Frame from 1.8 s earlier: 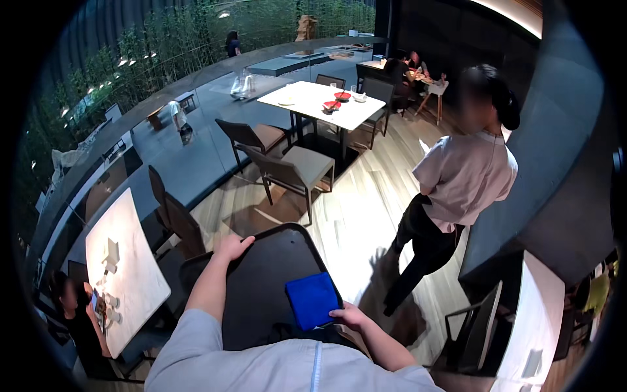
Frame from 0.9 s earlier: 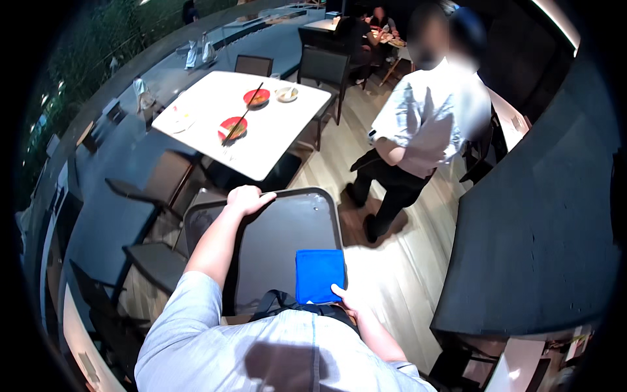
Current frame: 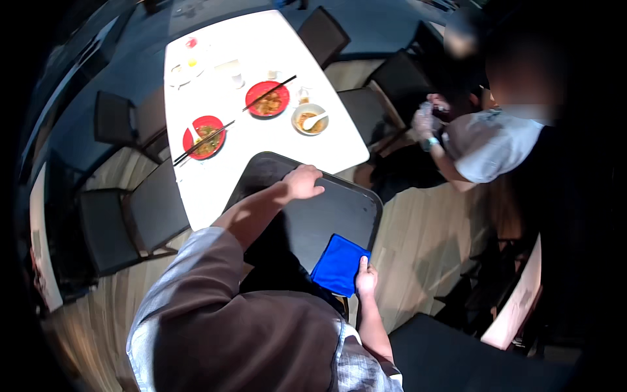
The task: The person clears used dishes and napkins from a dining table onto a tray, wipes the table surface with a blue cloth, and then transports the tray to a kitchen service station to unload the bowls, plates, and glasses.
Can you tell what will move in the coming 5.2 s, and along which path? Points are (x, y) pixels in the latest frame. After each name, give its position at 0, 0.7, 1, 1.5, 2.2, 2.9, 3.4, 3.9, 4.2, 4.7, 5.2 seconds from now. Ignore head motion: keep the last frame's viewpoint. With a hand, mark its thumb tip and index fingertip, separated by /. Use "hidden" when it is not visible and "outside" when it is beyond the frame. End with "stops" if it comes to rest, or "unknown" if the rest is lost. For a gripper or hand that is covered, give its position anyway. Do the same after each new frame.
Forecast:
black serving tray: (299, 223) (304, 199) (300, 194) (291, 183) (292, 189) (288, 190) (290, 194) (288, 192) (290, 196) (289, 193) (294, 187)
blue cloth: (340, 265) (354, 229) (347, 230) (334, 220) (337, 228) (335, 229) (335, 236) (337, 232) (340, 234) (340, 231) (339, 226)
pair of black chopsticks: (204, 142) (204, 142) (207, 134) (235, 156) (227, 174) stops
pile of crumpled white napkins: hidden hidden (195, 172) (195, 172) (195, 172) (195, 172) (195, 172) (194, 173) (199, 174) (201, 169) (284, 159)
left hand: (322, 188)/(320, 173) (200, 188)/(196, 181) (179, 154)/(176, 146) (215, 184)/(213, 184) (218, 195)/(212, 197) (206, 164)/(201, 162) (244, 153)/(248, 149) (191, 174)/(182, 158) (208, 174)/(186, 158) (197, 170)/(192, 158) (278, 158)/(280, 143)
right hand: (365, 256)/(360, 266) (369, 213)/(364, 221) (367, 220)/(362, 233) (354, 205)/(350, 219) (356, 214)/(352, 226) (354, 214)/(352, 226) (352, 222)/(350, 233) (354, 216)/(353, 228) (356, 220)/(356, 229) (355, 217)/(358, 227) (357, 211)/(358, 225)

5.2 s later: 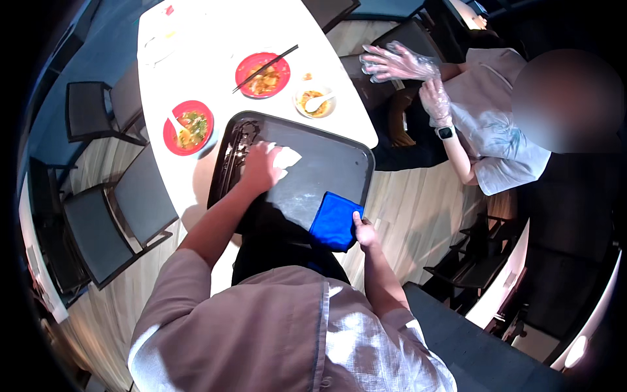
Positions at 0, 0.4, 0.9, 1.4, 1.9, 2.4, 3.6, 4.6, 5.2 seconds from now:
black serving tray: (292, 178) (312, 171) (294, 179) (273, 183) (276, 185) (268, 184) (290, 189) (273, 193) (279, 178)
blue cloth: (336, 220) (340, 218) (340, 213) (340, 215) (334, 215) (332, 215) (338, 215) (194, 200) (206, 125)
red bowl of soup with greens: (188, 127) (188, 127) (188, 127) (189, 133) (218, 140) (285, 146) (297, 152) stops
pile of crumpled white napkins: (283, 159) (345, 152) (334, 157) stops
left hand: (278, 165)/(280, 147) (355, 163)/(360, 145) (254, 171)/(246, 159) (175, 157)/(179, 158) (198, 160)/(202, 162) (262, 160)/(268, 159) (336, 220)/(322, 196) (203, 213)/(184, 195) (221, 132)/(209, 109)
right hand: (355, 210)/(354, 218) (358, 211)/(354, 214) (355, 205)/(353, 207) (354, 208)/(355, 207) (349, 206)/(351, 205) (349, 207)/(348, 206) (354, 202)/(342, 207) (372, 206)/(369, 210) (367, 213)/(365, 214)

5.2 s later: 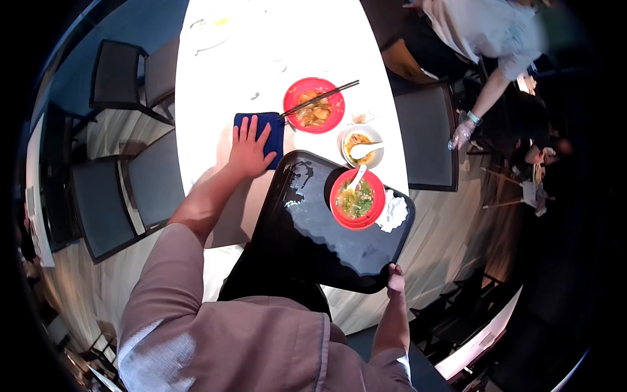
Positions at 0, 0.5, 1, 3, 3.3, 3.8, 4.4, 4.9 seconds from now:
black serving tray: (331, 221) (334, 223) (330, 223) (266, 194) stops
blue cloth: (259, 140) (274, 134) (244, 182) (206, 310) (180, 261) (219, 235) (299, 227) (306, 234)
left hand: (274, 152)/(266, 123) (285, 147)/(293, 129) (251, 200)/(260, 183) (207, 311)/(208, 300) (177, 270)/(177, 252) (203, 237)/(223, 224) (289, 227)/(283, 208) (314, 253)/(315, 228)
right hand: (392, 261)/(389, 262) (393, 258)/(390, 262) (388, 263)/(389, 262) (332, 231)/(331, 233) (325, 234)/(326, 235) (332, 265)/(350, 259) (343, 306)/(347, 302) (383, 277)/(384, 274)

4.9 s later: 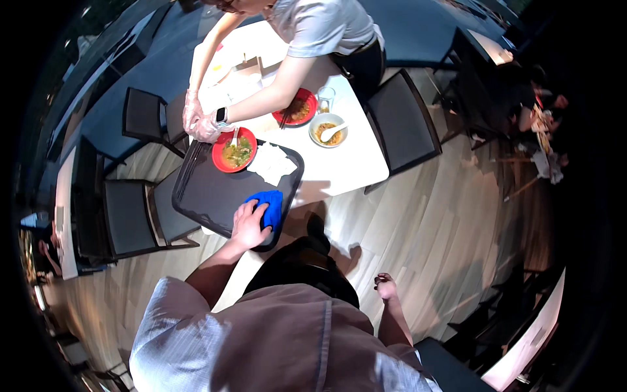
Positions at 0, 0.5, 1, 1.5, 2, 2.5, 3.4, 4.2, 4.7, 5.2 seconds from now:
black serving tray: (238, 189) (238, 189) (238, 189) (238, 189) (231, 188) (228, 192) (226, 183) (234, 187) (234, 186) (229, 186)
blue cloth: (264, 212) (265, 211) (259, 219) (259, 219) (259, 219) (259, 219) (259, 219) (259, 219) (253, 219) (344, 173)
clear glass with tea: (325, 100) (326, 100) (327, 100) (325, 98) (303, 167) (213, 202) (182, 171) (179, 164) stops
left hand: (270, 227)/(267, 202) (260, 211)/(252, 197) (277, 240)/(264, 232) (227, 223)/(218, 215) (208, 230)/(203, 219) (183, 211)/(181, 200) (184, 186)/(188, 173) (179, 193)/(183, 181) (174, 210)/(173, 200) (190, 270)/(187, 260)
right hand: (377, 277)/(378, 274) (384, 181)/(385, 180) (329, 117)/(334, 98) (325, 107)/(331, 93) (313, 178)/(325, 154) (226, 216)/(235, 192) (191, 183)/(210, 176) (220, 215)/(225, 210) (249, 216)/(260, 198) (354, 169)/(364, 166)

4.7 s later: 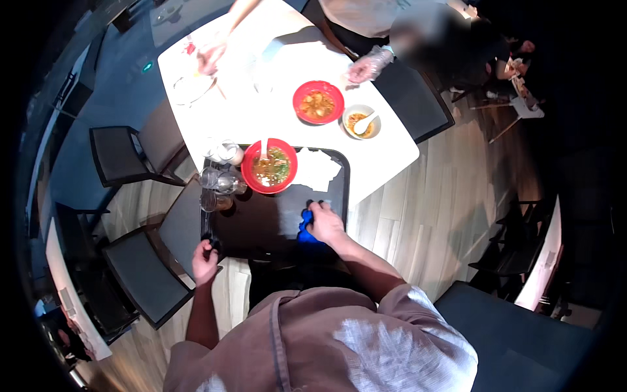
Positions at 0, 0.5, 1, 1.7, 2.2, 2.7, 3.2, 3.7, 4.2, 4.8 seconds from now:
blue cloth: (313, 228) (382, 159) (385, 154) stops
white plate with food scraps: (193, 86) (193, 86) (193, 86) (193, 86) (193, 86) (192, 89) (190, 94) (149, 135) (160, 231) (291, 231)
left hand: (216, 252)/(210, 242) (261, 305)/(251, 296) (220, 285)/(215, 279) (222, 220)/(220, 197) (192, 205)/(192, 191) (188, 109)/(191, 110) (184, 113)/(185, 114) (132, 154)/(137, 152) (139, 248)/(143, 242) (258, 236)/(260, 236)
right hand: (308, 228)/(312, 206) (388, 152)/(392, 146) (399, 181)/(416, 172) (316, 302)/(323, 297) (292, 298)/(297, 294) (254, 325)/(263, 323) (253, 316)/(263, 314) (263, 291)/(268, 286) (296, 307)/(297, 301) (333, 336)/(334, 330)

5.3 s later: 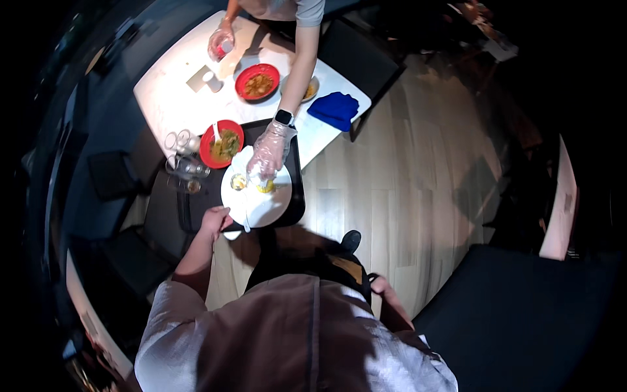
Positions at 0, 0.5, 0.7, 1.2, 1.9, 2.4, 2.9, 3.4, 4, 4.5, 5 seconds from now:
red bowl of orange stew: (257, 82) (257, 82) (257, 82) (257, 82) (257, 82) (257, 82) (257, 82) (257, 82) (265, 90) (320, 93) (344, 143)
small white bowl with spoon: (308, 89) (308, 89) (308, 89) (297, 97) (300, 105) (277, 140) stops
metal fork: (246, 216) (246, 216) (246, 216) (246, 216) (249, 215) (251, 215) (268, 195) (295, 156) (302, 188) hidden hidden
left hand: (229, 207)/(231, 208) (242, 208)/(247, 205) (249, 204)/(252, 201) (302, 237)/(302, 237) (253, 227)/(247, 227) (261, 227)/(259, 230) (273, 197)/(278, 201) (288, 158)/(298, 161) (300, 207)/(300, 208) (259, 244)/(258, 245) (291, 297)/(292, 300)
right hand: (366, 285)/(368, 277) (413, 201)/(412, 196) (375, 150)/(373, 145) (305, 108)/(284, 84) (308, 115)/(286, 95) (293, 156)/(261, 128) (299, 100)/(297, 98) (284, 96)/(279, 99) (282, 88)/(283, 91) (340, 94)/(336, 96) (376, 143)/(371, 144)

